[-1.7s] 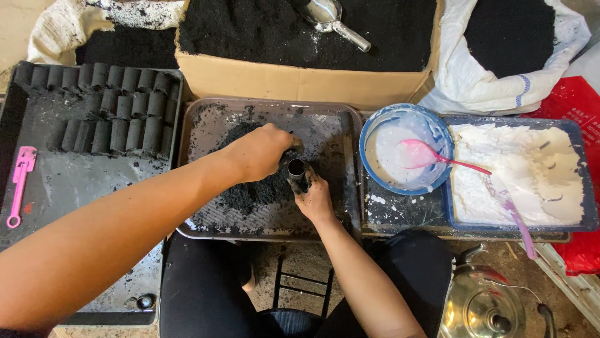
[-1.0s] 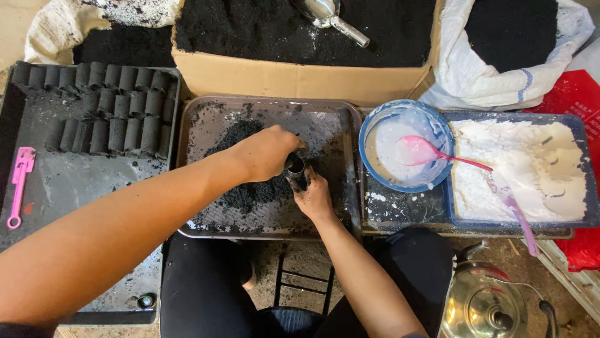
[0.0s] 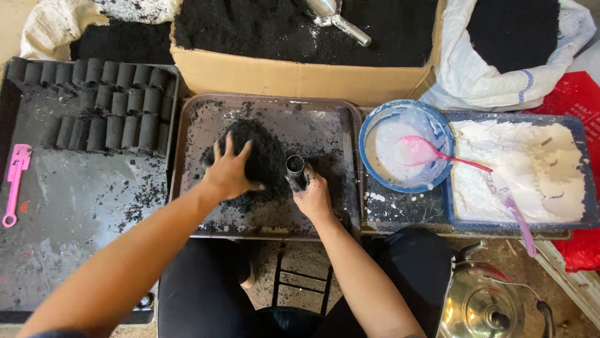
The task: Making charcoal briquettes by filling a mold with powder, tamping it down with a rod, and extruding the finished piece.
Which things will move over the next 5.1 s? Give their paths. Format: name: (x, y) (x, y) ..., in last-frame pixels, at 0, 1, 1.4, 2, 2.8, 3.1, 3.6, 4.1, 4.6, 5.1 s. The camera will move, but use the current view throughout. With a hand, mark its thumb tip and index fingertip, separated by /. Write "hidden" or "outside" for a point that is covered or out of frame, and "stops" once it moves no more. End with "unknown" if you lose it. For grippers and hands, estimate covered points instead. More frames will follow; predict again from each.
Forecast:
metal tube mold: (296, 169) (296, 169) (296, 170) (296, 169) (296, 169) (297, 170) (294, 169) (291, 169) (287, 170) (283, 174)
left hand: (264, 190)/(251, 144) (254, 164)/(260, 158) (279, 155)/(287, 150) (280, 156)/(284, 156) (271, 158)/(286, 150) (248, 189)/(250, 146) (287, 178)/(286, 156) (283, 186)/(282, 158) stops
right hand: (294, 179)/(298, 166) (290, 178)/(297, 166) (295, 179)/(298, 165) (299, 182)/(300, 167) (297, 181)/(298, 166) (292, 179)/(297, 168) (293, 182)/(294, 171) (293, 185)/(294, 177) (291, 167)/(314, 161) (289, 172)/(307, 157)

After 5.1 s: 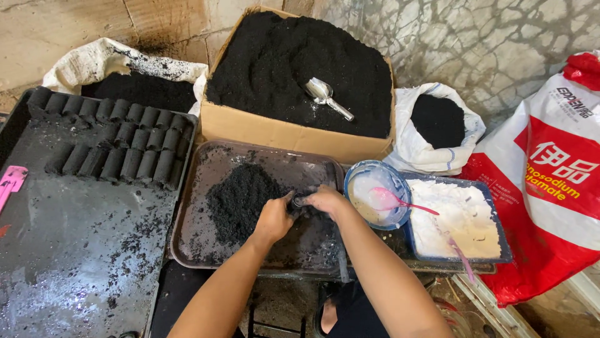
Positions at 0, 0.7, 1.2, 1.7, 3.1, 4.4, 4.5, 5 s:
left hand: (293, 216)/(293, 196) (287, 216)/(292, 195) (291, 218)/(293, 197) (291, 215)/(293, 194) (274, 227)/(257, 191) (236, 234)/(254, 214) (239, 226)/(252, 216) (259, 235)/(262, 204)
right hand: (301, 203)/(310, 195) (305, 201)/(312, 195) (304, 203)/(308, 193) (305, 201)/(306, 196) (293, 206)/(298, 201) stops

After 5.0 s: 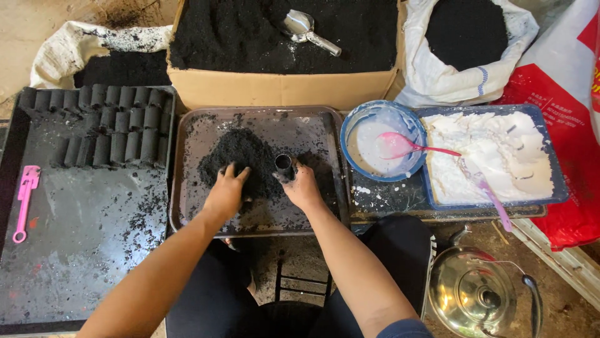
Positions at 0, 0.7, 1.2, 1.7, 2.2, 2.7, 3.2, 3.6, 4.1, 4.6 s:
left hand: (247, 202)/(246, 170) (246, 166)/(251, 156) (273, 157)/(276, 148) (266, 157)/(271, 151) (265, 159)/(276, 148) (262, 160)/(270, 152) (265, 202)/(268, 163) (250, 203)/(260, 189) (252, 174)/(260, 164) (265, 159)/(269, 152)

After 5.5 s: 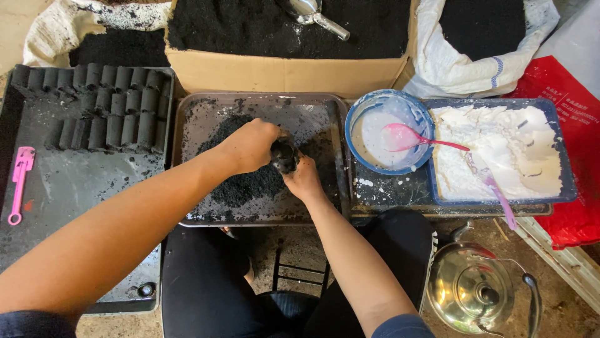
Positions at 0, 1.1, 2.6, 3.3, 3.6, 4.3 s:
left hand: (270, 146)/(277, 141) (248, 194)/(248, 170) (280, 166)/(277, 149) stops
right hand: (288, 168)/(285, 154) (284, 170)/(285, 158) (272, 150)/(293, 140) (297, 143)/(303, 136) (294, 147)/(299, 143) (290, 149)/(293, 136)

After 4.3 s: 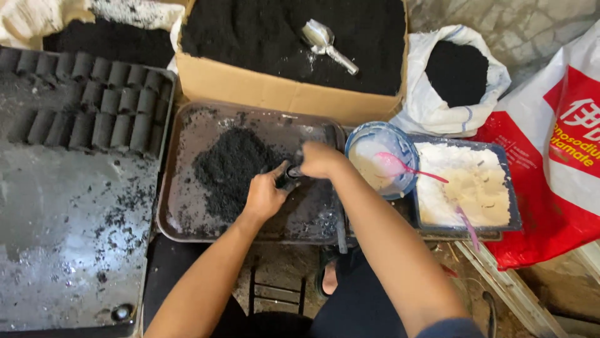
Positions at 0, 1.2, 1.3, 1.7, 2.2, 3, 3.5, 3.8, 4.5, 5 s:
gray tamping rod: (337, 192) (329, 182) (340, 180) (370, 160) (382, 154) (358, 124) (349, 121) (347, 118) (331, 115) (348, 133)
left hand: (291, 187)/(288, 165) (300, 181)/(293, 159) (301, 182)/(293, 160) (297, 182)/(292, 160) (296, 180)/(291, 159) (294, 182)/(291, 161) (290, 182)/(290, 159) (288, 186)/(290, 161) (286, 186)/(290, 162) (310, 175)/(297, 159)
right hand: (308, 168)/(308, 156) (334, 206)/(316, 186) (339, 186)/(332, 171) (359, 151)/(373, 146) (377, 134)/(375, 148) (363, 95)/(348, 119) (344, 92)/(334, 117) (344, 94)/(342, 114) (323, 89)/(320, 94) (341, 119)/(355, 108)

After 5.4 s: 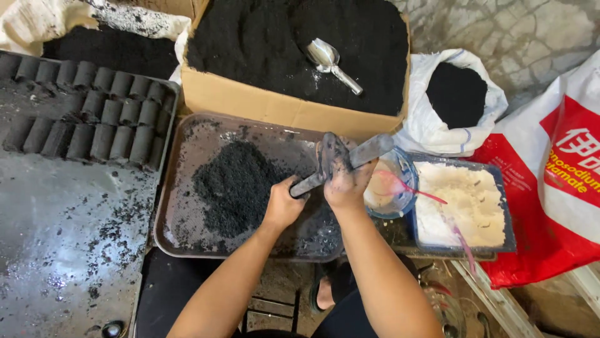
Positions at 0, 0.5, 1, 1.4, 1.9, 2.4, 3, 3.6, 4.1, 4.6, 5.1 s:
gray tamping rod: (341, 166) (361, 183) (372, 192) (363, 198) (352, 164) (347, 150) (334, 152) (400, 167) (394, 178) (350, 187) (351, 153)
left hand: (307, 194)/(303, 189) (304, 193)/(300, 188) (305, 199)/(300, 187) (305, 196)/(299, 185) (306, 196)/(299, 185) (304, 192)/(299, 183) (302, 195)/(298, 184) (301, 194)/(293, 180) (316, 197)/(306, 179) (306, 194)/(300, 188) (307, 189)/(299, 188)
right hand: (338, 148)/(337, 137) (362, 161)/(354, 169) (366, 178)/(361, 180) (349, 184)/(349, 183) (340, 154)/(344, 150) (337, 148)/(347, 144) (328, 146)/(341, 144) (438, 152)/(416, 150) (447, 169)/(404, 166) (373, 165)/(346, 172) (352, 141)/(336, 145)

